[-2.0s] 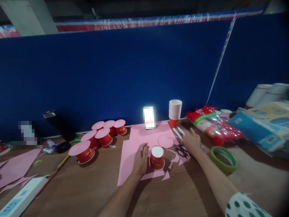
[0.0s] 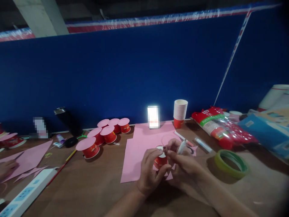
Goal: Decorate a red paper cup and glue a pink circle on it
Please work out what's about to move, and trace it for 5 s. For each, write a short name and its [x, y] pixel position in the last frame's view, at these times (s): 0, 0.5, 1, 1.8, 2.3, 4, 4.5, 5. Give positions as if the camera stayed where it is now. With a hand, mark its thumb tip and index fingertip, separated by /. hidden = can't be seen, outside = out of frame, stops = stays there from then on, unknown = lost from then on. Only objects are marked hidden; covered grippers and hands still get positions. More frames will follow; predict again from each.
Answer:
white glue pen: [182, 148] [172, 146] [166, 147] [165, 148] [164, 148] [191, 137] stops
left hand: [167, 165]/[162, 153] [150, 147]/[154, 148] [147, 145]/[150, 143] [153, 148]/[156, 145] [154, 150]/[157, 147] [147, 146]/[147, 140] stops
right hand: [167, 152]/[170, 149] [169, 151]/[167, 144] [171, 150]/[165, 149] [170, 152]/[164, 148] [169, 153]/[162, 148] unknown

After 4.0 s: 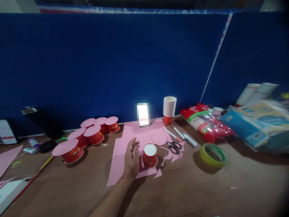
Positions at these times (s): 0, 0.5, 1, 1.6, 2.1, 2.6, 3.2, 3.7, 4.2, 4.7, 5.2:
red paper cup: [150, 156] [150, 156] [150, 156] [150, 156] [149, 155] [148, 153] [140, 147] stops
pink paper circle: [159, 138] [159, 138] [159, 138] [159, 138] [158, 140] [158, 141] [159, 154] stops
left hand: [136, 145]/[136, 138] [137, 146]/[137, 138] [136, 146]/[138, 139] [137, 146]/[140, 140] [150, 157]/[143, 140] [153, 160]/[142, 138] [146, 151]/[132, 136] [143, 148]/[131, 137] [150, 166]/[151, 151] [159, 167]/[164, 158] [156, 169]/[162, 157]

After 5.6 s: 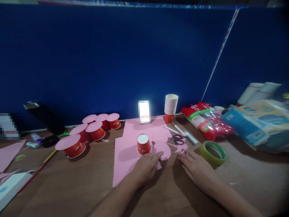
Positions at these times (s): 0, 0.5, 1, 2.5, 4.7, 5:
red paper cup: [144, 144] [141, 142] [144, 146] [138, 140] stops
pink paper sheet: [129, 157] [123, 157] [123, 157] [127, 145] [126, 151] [126, 151]
left hand: [156, 163]/[163, 153] [151, 149]/[136, 135] [151, 149]/[138, 135] [133, 155]/[135, 155] [159, 167]/[160, 166] [160, 167]/[161, 166]
right hand: [184, 163]/[177, 158] [167, 149]/[163, 142] [170, 149]/[165, 142] [170, 149]/[165, 146] unknown

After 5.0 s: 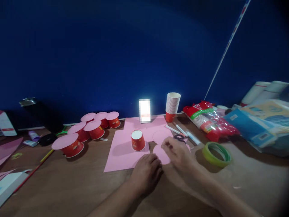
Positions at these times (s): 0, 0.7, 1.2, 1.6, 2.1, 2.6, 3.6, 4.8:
white and red pen: [174, 130] [173, 128] [177, 128] [182, 129] stops
right hand: [163, 144]/[164, 147] [176, 129]/[179, 130] [174, 130]/[173, 128] [170, 148]/[167, 146] [168, 151]/[165, 148] [168, 150]/[165, 148] [167, 149]/[167, 153] [171, 144]/[170, 146]

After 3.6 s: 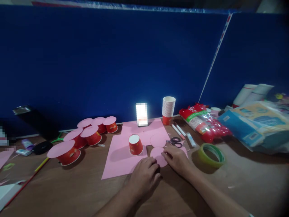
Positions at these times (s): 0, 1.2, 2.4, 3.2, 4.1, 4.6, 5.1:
black scissors: [173, 142] [173, 142] [173, 142] [173, 142] [173, 142] [166, 141] [161, 141]
right hand: [164, 152]/[165, 155] [167, 147]/[166, 149] [166, 149]/[166, 152] [167, 148]/[165, 150] [166, 148]/[164, 149] [166, 143]/[160, 135] [164, 137]/[159, 130]

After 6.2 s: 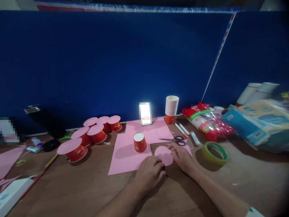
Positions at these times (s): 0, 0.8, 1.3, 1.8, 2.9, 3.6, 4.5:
right hand: [173, 148]/[168, 149] [174, 146]/[169, 147] [170, 151]/[171, 149] [170, 151]/[170, 149] [171, 148]/[171, 151] [171, 150]/[172, 153] [170, 150]/[171, 154]

